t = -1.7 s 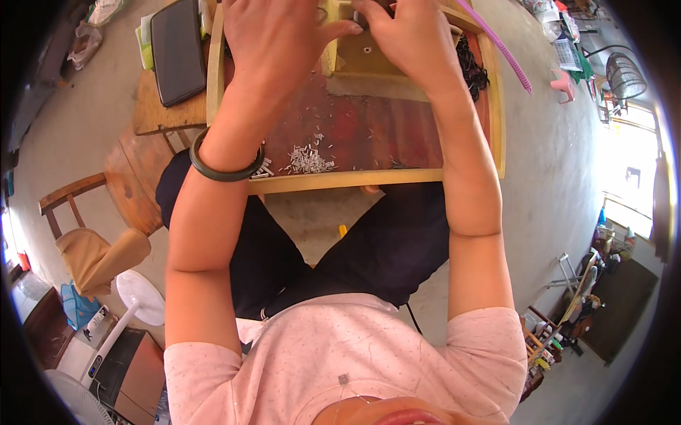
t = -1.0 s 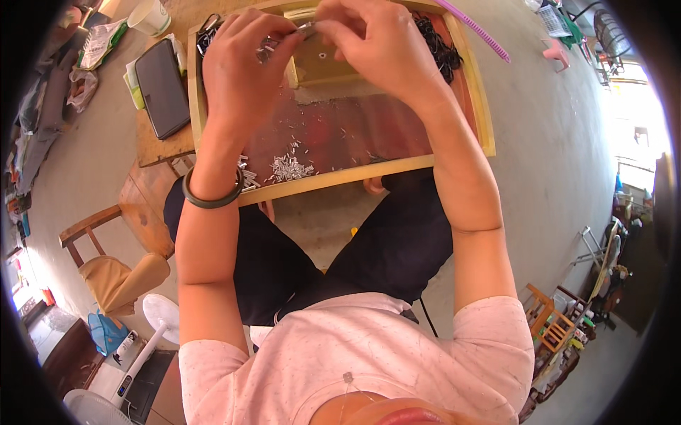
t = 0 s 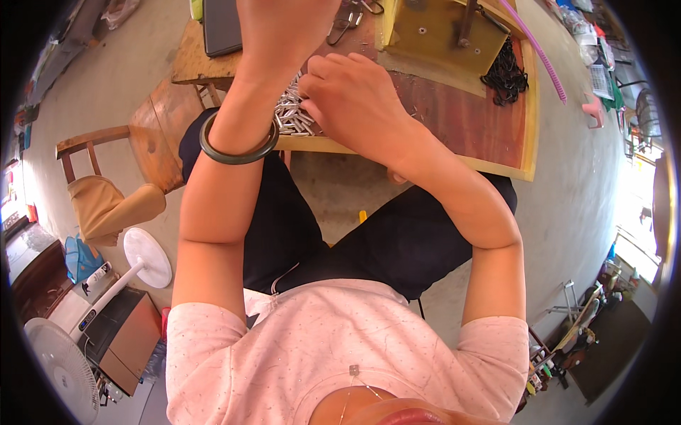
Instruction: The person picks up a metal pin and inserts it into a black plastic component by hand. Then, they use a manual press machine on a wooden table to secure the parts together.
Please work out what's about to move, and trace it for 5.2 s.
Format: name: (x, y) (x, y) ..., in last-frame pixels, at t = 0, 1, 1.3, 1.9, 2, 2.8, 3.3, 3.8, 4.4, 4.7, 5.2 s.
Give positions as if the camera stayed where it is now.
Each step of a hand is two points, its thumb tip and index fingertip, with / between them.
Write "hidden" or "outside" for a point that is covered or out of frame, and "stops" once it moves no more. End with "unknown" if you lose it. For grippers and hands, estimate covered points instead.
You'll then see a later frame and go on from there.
silver metal tube pin: hidden (414, 58) (408, 39) (432, 62) (442, 63) (431, 65) (432, 59) (433, 53) (435, 45) (437, 54) (442, 54)
left hand: outside (402, 61)/(407, 49) (394, 45)/(399, 33) (431, 66)/(429, 57) (436, 66)/(434, 57) (431, 69)/(426, 67) (416, 54)/(417, 54) (429, 58)/(426, 55) (430, 48)/(430, 43) (427, 52)/(428, 44) (430, 54)/(436, 43)
right hand: (310, 101)/(312, 95) (444, 87)/(446, 77) (434, 112)/(437, 109) (448, 83)/(452, 74) (460, 68)/(458, 59) (447, 75)/(448, 66) (429, 125)/(428, 126) (443, 66)/(438, 63) (451, 44)/(441, 42) (448, 54)/(443, 53) (449, 55)/(440, 57)

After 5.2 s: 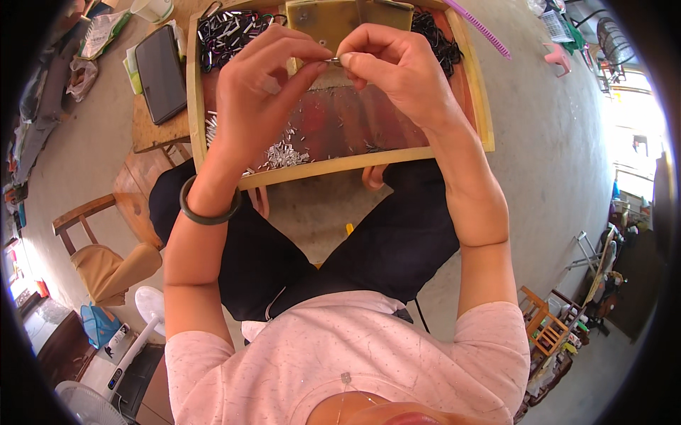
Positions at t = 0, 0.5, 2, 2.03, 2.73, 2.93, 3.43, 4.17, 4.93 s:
silver metal tube pin: (332, 61) (313, 56) hidden hidden hidden hidden hidden hidden hidden
black hook-shaped carabiner body: hidden hidden hidden hidden hidden hidden (442, 59) (317, 8) (310, 5)
left hand: (321, 65)/(320, 53) (310, 62)/(307, 52) (254, 12)/(256, 4) (255, 11)/(257, 3) (267, 11)/(265, 9) (269, 11)/(269, 7) (301, 24)/(301, 19) (304, 23)/(305, 27) (305, 11)/(291, 18)
right hand: (339, 59)/(334, 64) (329, 59)/(322, 42) outside outside (425, 66)/(430, 59) (434, 64)/(438, 59) (440, 53)/(441, 49) (324, 23)/outside (317, 19)/outside

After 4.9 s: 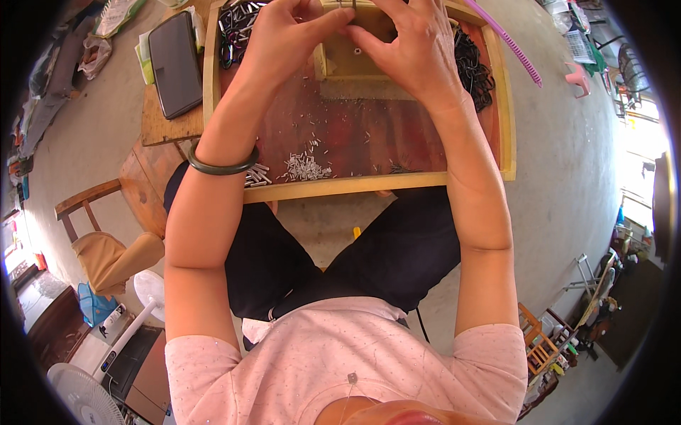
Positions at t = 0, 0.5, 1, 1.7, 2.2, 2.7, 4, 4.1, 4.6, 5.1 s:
black hook-shaped carabiner body: (350, 6) (352, 7) (350, 12) hidden hidden hidden (354, 27) (354, 26) (348, 24) (344, 20)
left hand: (343, 12)/(326, 18) (342, 14)/(322, 18) (344, 24)/(314, 52) (329, 7)/outside (332, 25)/outside (330, 27)/outside (338, 22)/outside (340, 22)/outside (334, 24)/outside (334, 20)/outside
right hand: (356, 23)/outside (357, 26)/outside (362, 23)/outside (354, 3)/outside (357, 5)/outside (356, 4)/outside (330, 129)/(325, 125) (327, 129)/(325, 127) (328, 101)/(327, 94) (353, 1)/outside

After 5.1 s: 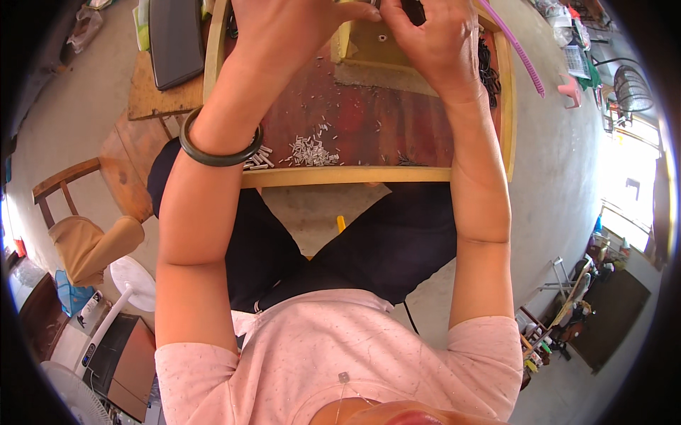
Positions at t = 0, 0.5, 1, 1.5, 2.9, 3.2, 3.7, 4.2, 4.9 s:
silver metal tube pin: hidden hidden hidden hidden hidden (262, 113) (375, 87) (399, 64) (394, 64)
left hand: (363, 2)/outside (362, 3)/outside (366, 7)/outside (365, 5)/outside outside outside (356, 84)/(355, 73) (383, 67)/(387, 54) (382, 71)/(383, 59)
right hand: outside outside outside outside (269, 120)/(270, 113) (278, 112)/(278, 105) (388, 95)/(389, 78) (413, 129)/(413, 121) (395, 154)/(397, 145)

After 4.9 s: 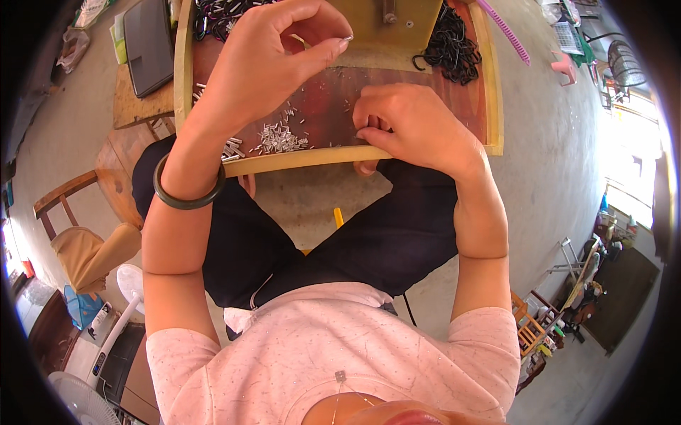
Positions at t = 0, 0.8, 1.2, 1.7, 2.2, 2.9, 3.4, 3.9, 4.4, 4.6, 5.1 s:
silver metal tube pin: (347, 39) (371, 71) (364, 63) (356, 53) hidden hidden (331, 67) (329, 67) (324, 41) (332, 41) (346, 39)
left hand: (336, 48)/(336, 37) (363, 78)/(360, 69) (363, 71)/(356, 70) (350, 58)/(351, 58) (324, 38)/(326, 39) (325, 57)/(325, 51) (336, 76)/(331, 67) (335, 74)/(330, 65) (332, 47)/(326, 33) (334, 44)/(331, 29) (335, 44)/(336, 33)
right hand: (368, 133)/(370, 123) (389, 72)/(386, 62) (377, 72)/(374, 59) (374, 78)/(374, 63) (366, 116)/(362, 105) (359, 104)/(359, 97) (366, 69)/(367, 56) (363, 70)/(364, 54) (368, 41)/(369, 29) (364, 38)/(362, 39) (356, 38)/(349, 39)

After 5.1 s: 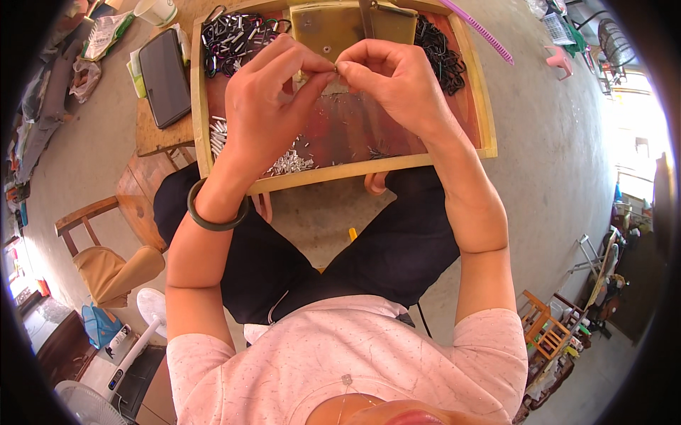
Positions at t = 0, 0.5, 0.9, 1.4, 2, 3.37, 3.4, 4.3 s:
silver metal tube pin: (332, 69) (330, 66) (314, 59) hidden hidden hidden hidden hidden
black hook-shaped carabiner body: (402, 80) (402, 80) (402, 80) (402, 80) (402, 80) (375, 55) (366, 56) (315, 4)
left hand: (323, 74)/(322, 65) (316, 70)/(318, 58) (309, 67)/(309, 56) (251, 18)/(255, 9) (246, 17)/(253, 12) (331, 52)/(332, 61) (332, 52)/(334, 63) (304, 17)/(291, 23)
right hand: (341, 67)/(336, 69) (339, 62)/(331, 64) (325, 57)/(317, 44) outside (404, 48)/(401, 43) (393, 62)/(394, 52) (385, 61)/(384, 49) (325, 25)/outside

